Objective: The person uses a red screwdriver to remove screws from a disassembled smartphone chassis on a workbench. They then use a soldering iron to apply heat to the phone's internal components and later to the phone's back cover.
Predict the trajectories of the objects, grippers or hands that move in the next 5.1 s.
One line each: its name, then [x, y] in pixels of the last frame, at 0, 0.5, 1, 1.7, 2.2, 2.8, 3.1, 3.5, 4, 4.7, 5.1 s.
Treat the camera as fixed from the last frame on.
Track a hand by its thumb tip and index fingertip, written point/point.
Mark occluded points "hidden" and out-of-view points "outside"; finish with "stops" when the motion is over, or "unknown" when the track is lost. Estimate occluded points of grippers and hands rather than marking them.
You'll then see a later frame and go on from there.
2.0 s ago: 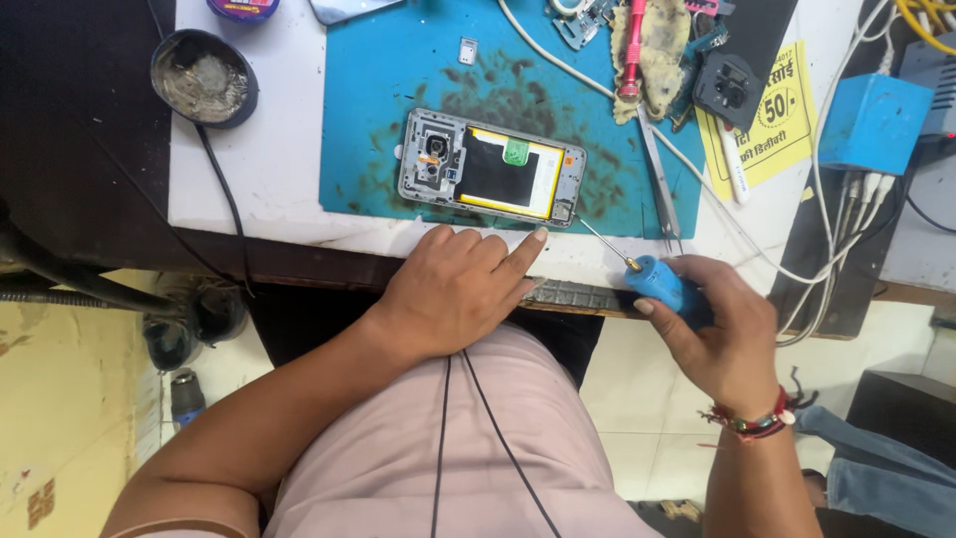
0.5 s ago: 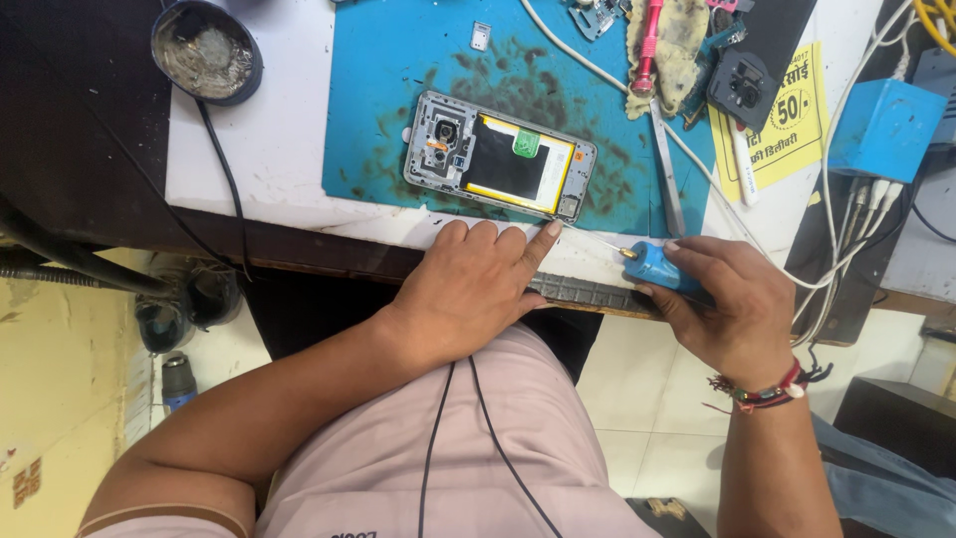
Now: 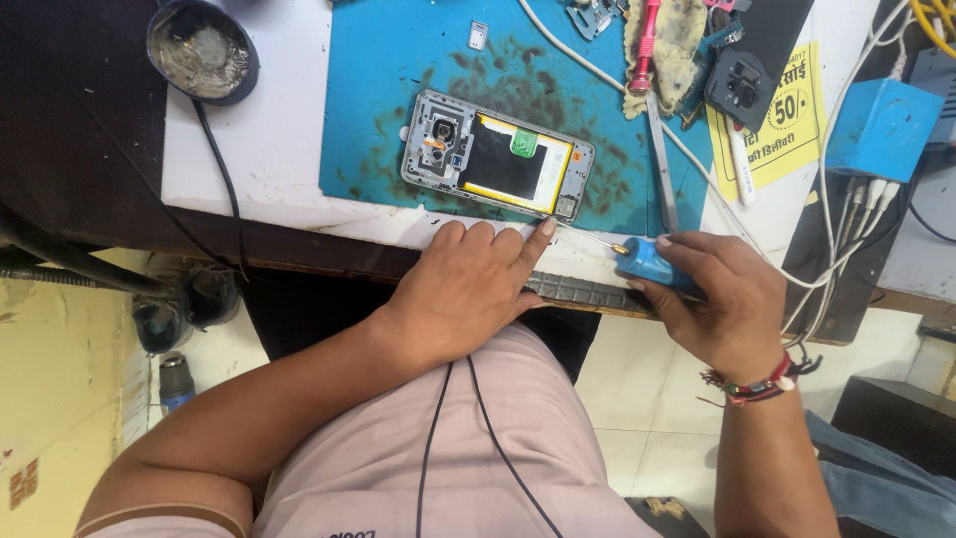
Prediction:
blue-handled tool with metal tip: [651, 263] [620, 252] [608, 247] [590, 244] [599, 232] [572, 228] [548, 221] [538, 219] [534, 194] [591, 202] [657, 235]
left hand: [533, 308]/[546, 223] [515, 306]/[517, 218] [510, 307]/[510, 218] [503, 312]/[490, 216] [503, 316]/[485, 211] [500, 320]/[474, 207] [500, 324]/[465, 208] [502, 324]/[464, 204] [499, 317]/[461, 201] [495, 315]/[462, 200] [499, 298]/[473, 191]
right hand: [637, 279]/[663, 244] [604, 267]/[629, 234] [595, 264]/[617, 229] [578, 263]/[599, 226] [591, 256]/[604, 213] [570, 252]/[578, 207] [548, 247]/[554, 201] [541, 244]/[542, 194] [535, 218]/[541, 170] [576, 220]/[599, 182] [637, 244]/[668, 211]

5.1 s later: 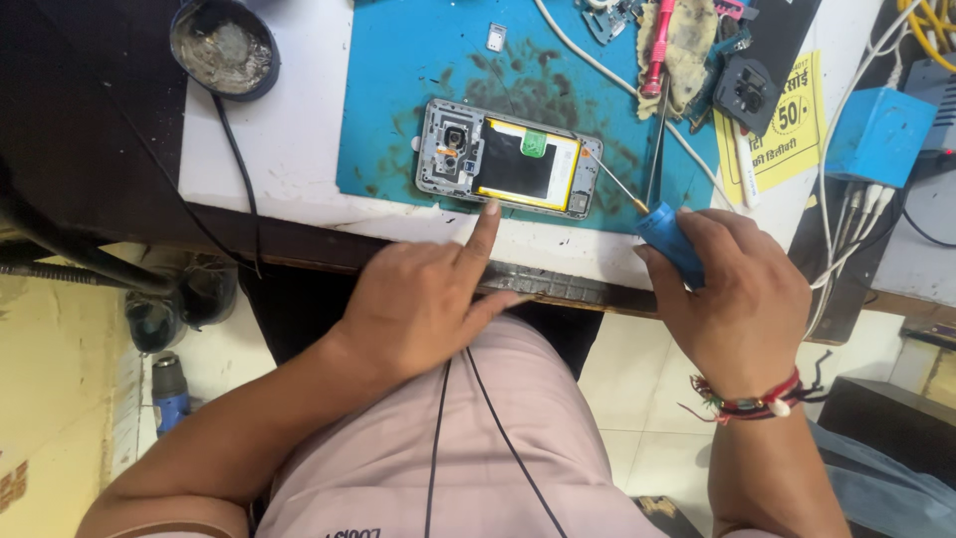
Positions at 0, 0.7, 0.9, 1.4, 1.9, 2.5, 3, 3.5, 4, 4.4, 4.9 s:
blue-handled tool with metal tip: [669, 241] [663, 223] [658, 220] [668, 238] [658, 253] [649, 274] [650, 291] [645, 269] [631, 247] [605, 258] [592, 267]
open smartphone chassis: [509, 158] [513, 158] [514, 158] [515, 168] [523, 184] stops
left hand: [510, 301]/[488, 193] [481, 222]/[430, 76] [482, 221]/[432, 75] [480, 226]/[439, 93] [502, 248]/[449, 144] [507, 264]/[447, 148] stops
right hand: [648, 249]/[681, 218] [647, 235]/[674, 201] [644, 234]/[669, 199] [650, 246]/[682, 213] [637, 257]/[677, 234] [625, 271]/[667, 256] [626, 287]/[670, 274] [624, 263]/[664, 250] [610, 247]/[649, 230] [584, 261]/[621, 237] [573, 271]/[612, 250]

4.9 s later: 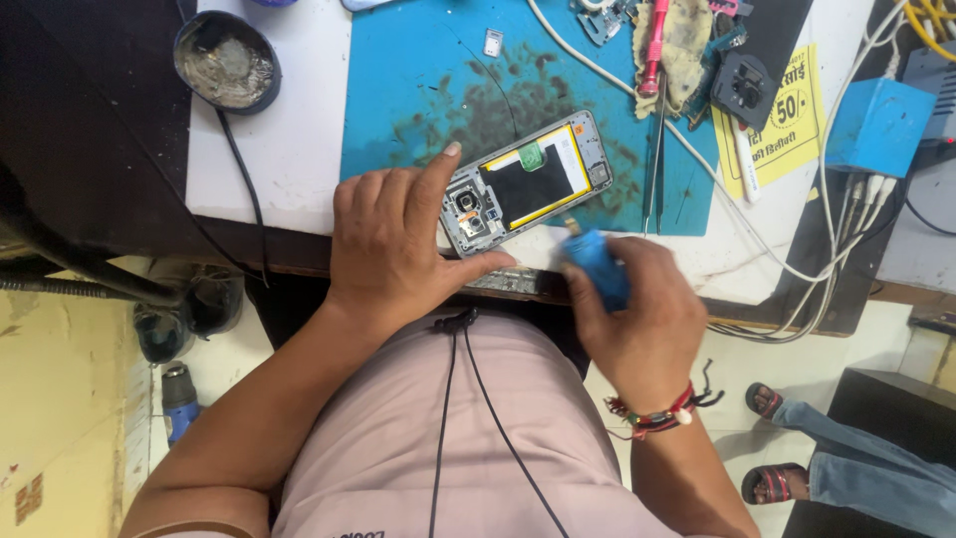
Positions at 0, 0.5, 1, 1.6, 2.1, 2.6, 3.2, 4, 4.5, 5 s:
blue-handled tool with metal tip: [593, 265] [723, 205] [733, 190] [747, 200] [747, 200] [760, 195] [544, 326] [541, 325] [540, 327] [550, 322]
open smartphone chassis: [524, 182] [515, 182] [518, 177] [522, 184] [557, 187] stops
black phone back cover: [760, 51] [760, 51] [760, 51] [828, 56] [524, 178] [484, 181] [427, 164] [417, 148] [419, 149] [397, 144]
left hand: [512, 266]/[451, 151] [476, 241]/[446, 118] [488, 229]/[454, 115] [490, 230]/[453, 134] [495, 154]/[553, 127] [356, 133]/[532, 119] [288, 145]/[478, 103] [266, 140]/[473, 87] [279, 133]/[474, 88] [276, 128]/[441, 77]
right hand: [574, 269]/[612, 247] [700, 208]/[742, 197] [701, 173]/[737, 159] [860, 52]/[885, 29] [610, 223]/[619, 192] [738, 199]/[787, 183] [534, 360]/[548, 302] [520, 342]/[553, 307] [518, 345]/[551, 310] [529, 340]/[565, 302]

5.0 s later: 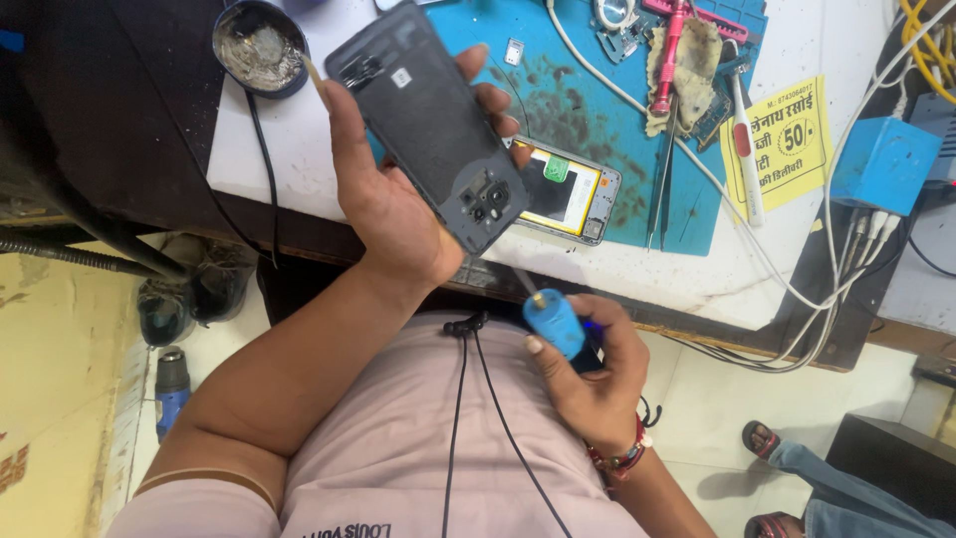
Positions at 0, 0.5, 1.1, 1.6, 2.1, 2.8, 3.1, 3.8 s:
blue-handled tool with metal tip: [554, 321] [624, 238] [588, 291] [583, 284] [577, 285] [574, 285] stops
black phone back cover: [427, 129] [505, 197] [480, 144] [473, 140] stops
left hand: [319, 99]/[475, 69] [521, 211]/[537, 161] [493, 168]/[533, 152] [497, 168]/[526, 134] [491, 166]/[520, 132] stops
right hand: [532, 338]/[570, 303] [579, 238]/[599, 207] [570, 306]/[603, 270] [564, 293]/[599, 271] [561, 296]/[592, 273] [557, 297]/[588, 274] [555, 299]/[586, 275] [552, 301]/[579, 277]

